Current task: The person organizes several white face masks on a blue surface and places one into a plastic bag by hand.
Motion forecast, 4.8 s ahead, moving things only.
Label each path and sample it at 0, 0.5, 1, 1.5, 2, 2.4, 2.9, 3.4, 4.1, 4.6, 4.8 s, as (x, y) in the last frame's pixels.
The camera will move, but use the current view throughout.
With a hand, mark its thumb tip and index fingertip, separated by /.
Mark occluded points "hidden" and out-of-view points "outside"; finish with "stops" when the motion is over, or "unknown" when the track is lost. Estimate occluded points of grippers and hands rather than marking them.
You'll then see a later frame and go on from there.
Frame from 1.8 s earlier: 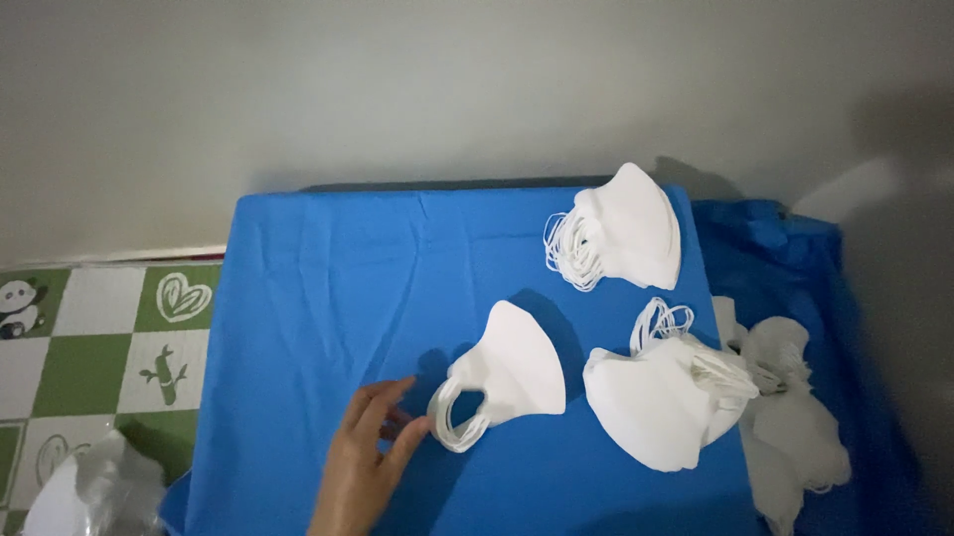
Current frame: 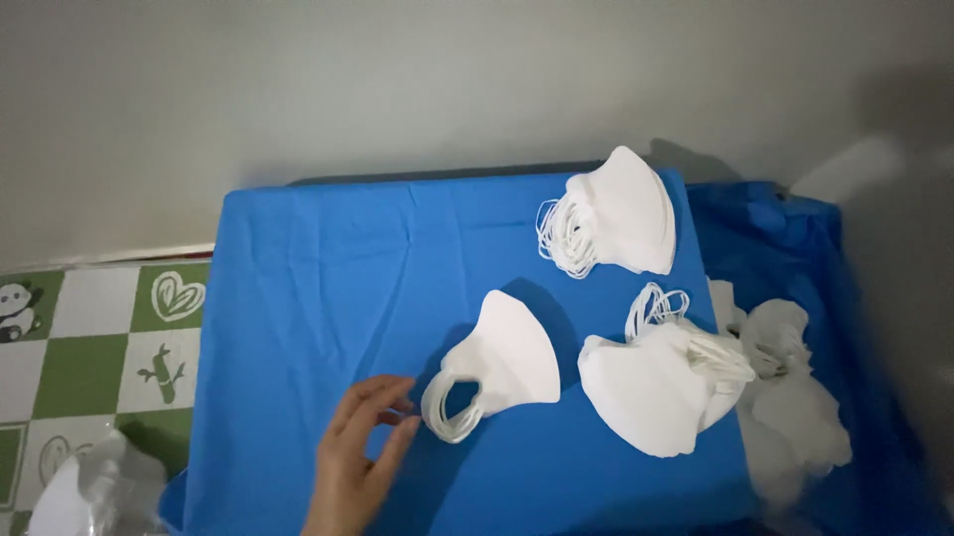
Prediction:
stack of white face masks: (502, 357) (502, 357) (502, 357) (502, 357) (502, 357) (496, 356) (480, 386) (470, 365) (472, 357) (463, 354) (461, 348)
clear plastic bag: hidden (760, 354) (512, 339) (487, 304) (416, 252) (419, 256) (433, 259) (454, 278) (455, 278) (449, 288) (447, 289)
left hand: (412, 419)/(412, 383) (361, 426)/(353, 392) (464, 369)/(462, 332) (399, 316)/(395, 316) (366, 323)/(277, 285) (401, 300)/(409, 259) (403, 295)/(416, 270) (440, 306)/(442, 301) (445, 327)/(436, 288) (447, 339)/(419, 291) (442, 334)/(417, 288)

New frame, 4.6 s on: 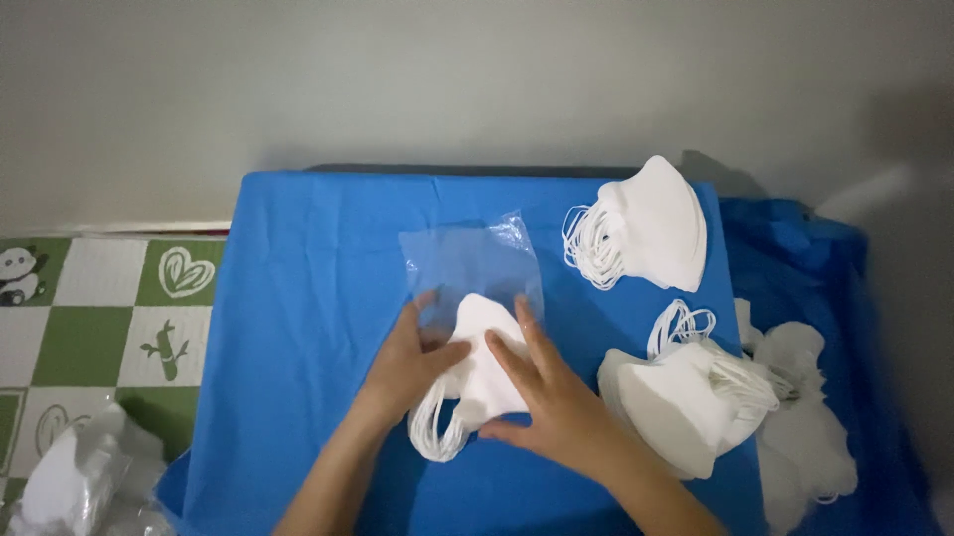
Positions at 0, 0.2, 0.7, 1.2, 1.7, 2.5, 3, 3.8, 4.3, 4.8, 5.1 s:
stack of white face masks: (480, 359) (477, 353) (477, 345) (476, 344) (481, 338) (469, 319) (441, 321) (443, 322) (457, 331) stops
clear plastic bag: (473, 290) (469, 292) (463, 293) (460, 290) (458, 292) (450, 310) (439, 334) (443, 335) stops
left hand: (466, 343)/(439, 290) (462, 337)/(438, 287) (433, 337)/(421, 303) (431, 363)/(413, 313) (436, 372)/(406, 317) (461, 396)/(474, 388) (484, 438)/(484, 442) (464, 410)/(478, 380) (491, 423)/(445, 395) (476, 389)/(441, 341) (490, 425)/(429, 363)
right hand: (482, 426)/(486, 329) (500, 422)/(474, 348) (504, 370)/(475, 331) (507, 381)/(468, 334) (528, 352)/(457, 340) (487, 338)/(433, 317) (464, 335)/(401, 330) (504, 358)/(477, 327) (514, 362)/(484, 333) (503, 367)/(486, 334) (510, 366)/(495, 335)

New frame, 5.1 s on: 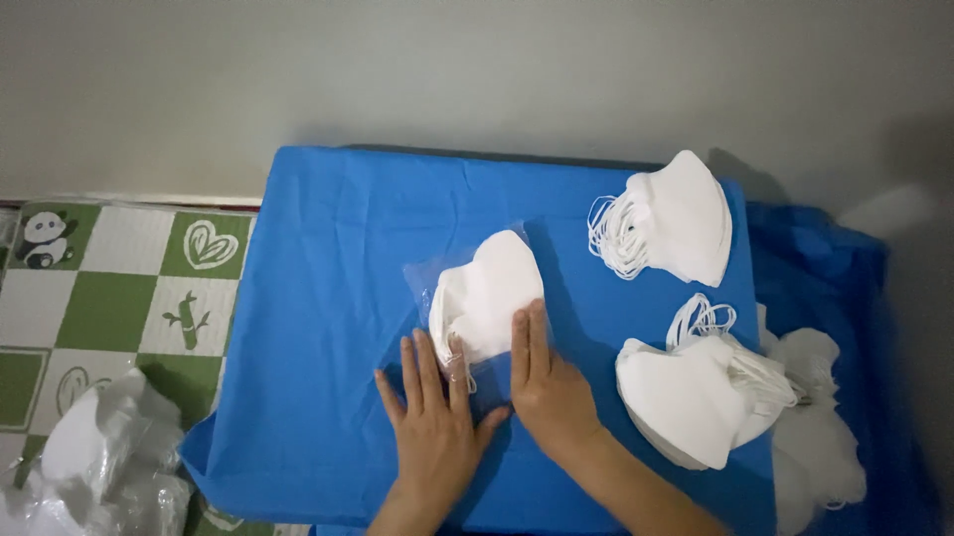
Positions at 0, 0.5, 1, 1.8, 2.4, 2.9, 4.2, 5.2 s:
stack of white face masks: (489, 295) (489, 295) (489, 295) (489, 295) (519, 313) (518, 313) (503, 341) (437, 406)
clear plastic bag: (483, 305) (483, 305) (483, 305) (483, 305) (516, 323) (515, 317) (496, 343) (432, 409)
left hand: (512, 405)/(455, 340) (490, 388)/(463, 332) (489, 393)/(464, 332) (473, 387)/(491, 369) (460, 372)/(470, 359) (472, 384)/(469, 376) (470, 372)/(466, 336) (396, 460)/(393, 394)
right hand: (533, 349)/(520, 317) (519, 413)/(526, 373) (483, 452)/(494, 384) (495, 472)/(496, 423) (570, 419)/(543, 384) (558, 389)/(554, 372) (546, 351)/(553, 350) (493, 421)/(484, 357)

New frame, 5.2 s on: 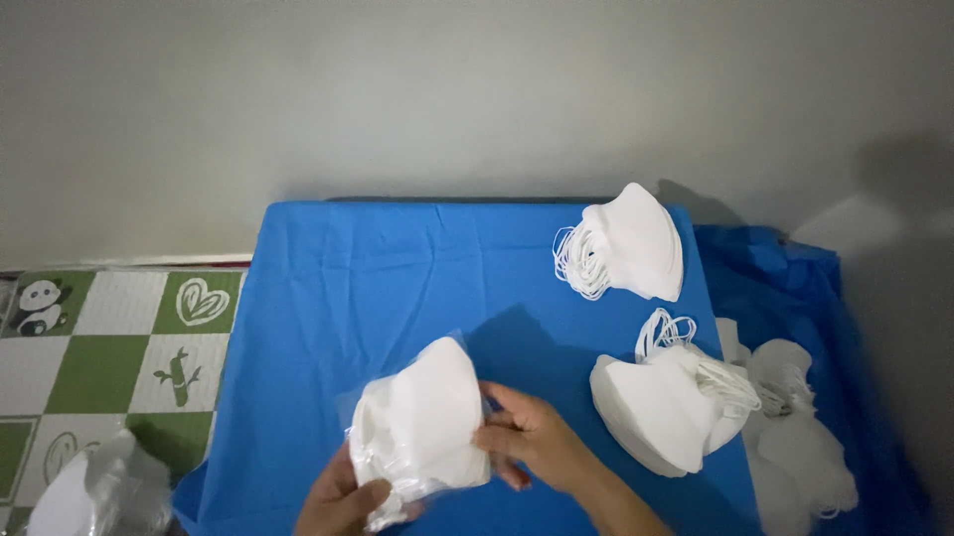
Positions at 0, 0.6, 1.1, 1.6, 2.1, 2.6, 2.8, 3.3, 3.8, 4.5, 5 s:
stack of white face masks: (422, 421) hidden hidden (111, 475) stops
clear plastic bag: (417, 424) hidden hidden (119, 473) stops
white face mask: (662, 409) (662, 409) (662, 409) (662, 409) (660, 399) (703, 396) (560, 406) (498, 344) (500, 343) (508, 340) (508, 340)
white face mask: hidden hidden hidden hidden hidden (649, 388) (649, 388) (649, 388) (649, 388) (649, 388) (709, 394)
right hand: (475, 430)/(465, 376) (603, 443)/(596, 401) (711, 426)/(725, 395) (631, 451)/(648, 404) (650, 457)/(651, 412) (731, 456)/(729, 424) (600, 447)/(604, 435) (536, 356)/(530, 317) (553, 369)/(531, 327) (631, 462)/(650, 407) (731, 477)/(738, 473)

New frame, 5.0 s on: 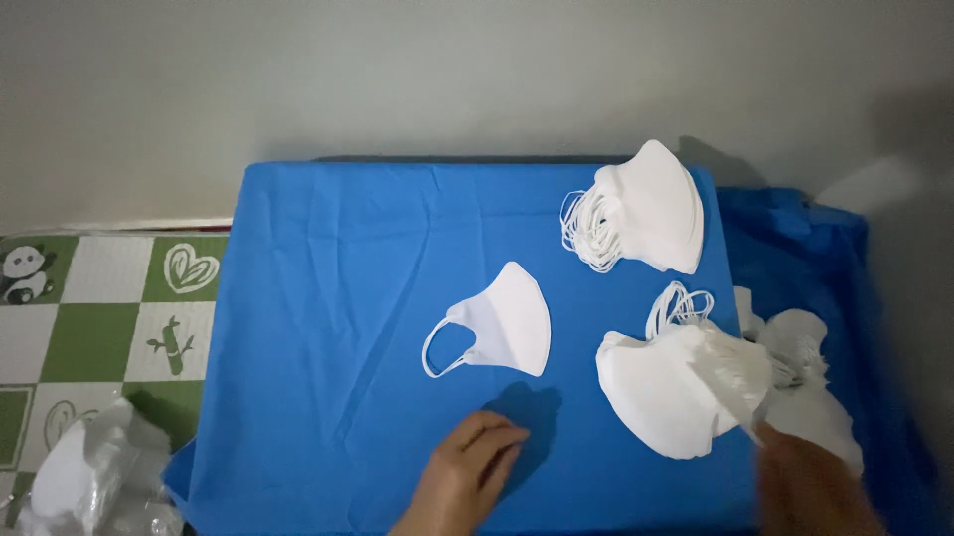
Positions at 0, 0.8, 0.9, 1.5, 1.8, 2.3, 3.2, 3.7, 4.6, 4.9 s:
white face mask: (723, 380) (498, 319) (496, 318) (497, 318) (498, 319) (503, 318) (503, 318) (503, 318) hidden hidden
white face mask: (659, 395) (659, 395) (659, 395) (659, 395) (659, 395) (659, 395) (673, 380) (566, 428) (498, 317) (500, 318)
left hand: (520, 455)/(530, 431) (426, 335)/(431, 313) (430, 336)/(431, 318) (426, 341)/(424, 322) (428, 340)/(426, 325) (447, 386)/(441, 356) (528, 463)/(536, 437) (522, 457)/(499, 349) (436, 343)/(433, 312) (430, 336)/(433, 318)
right hand: (737, 458)/(744, 452) (538, 338)/(540, 293) (537, 331)/(532, 294) (539, 336)/(527, 305) (542, 341)/(528, 310) (640, 401)/(652, 355) (675, 441)/(675, 415) (619, 457)/(611, 431) (535, 339)/(533, 302) (545, 344)/(532, 308)

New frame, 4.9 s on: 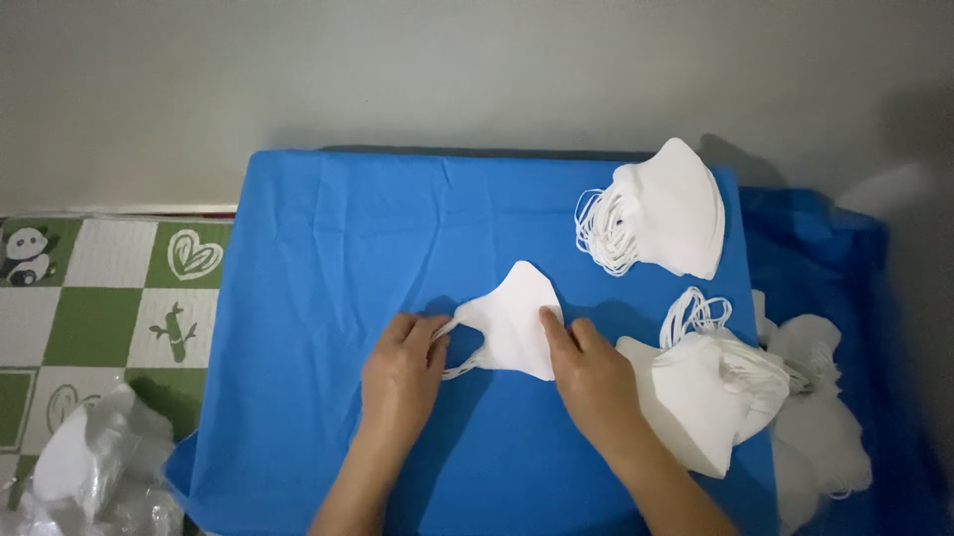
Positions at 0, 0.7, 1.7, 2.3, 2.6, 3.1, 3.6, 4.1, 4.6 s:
white face mask: (692, 402) (692, 402) (698, 450) (520, 322) stops
left hand: (440, 336)/(444, 318) (533, 473)/(540, 441) (543, 437)/(527, 364) (446, 335)/(448, 315) (449, 337)/(448, 314) (445, 335)/(447, 314) (491, 418)/(492, 379) (556, 481)/(565, 452) (556, 479)/(568, 455)
right hand: (558, 348)/(547, 311) (641, 468)/(675, 402) (732, 495)/(729, 449) (564, 335)/(562, 295) (556, 340)/(547, 308) (553, 340)/(546, 311) (645, 410)/(664, 361) (649, 461)/(673, 409) (700, 456)/(698, 428)

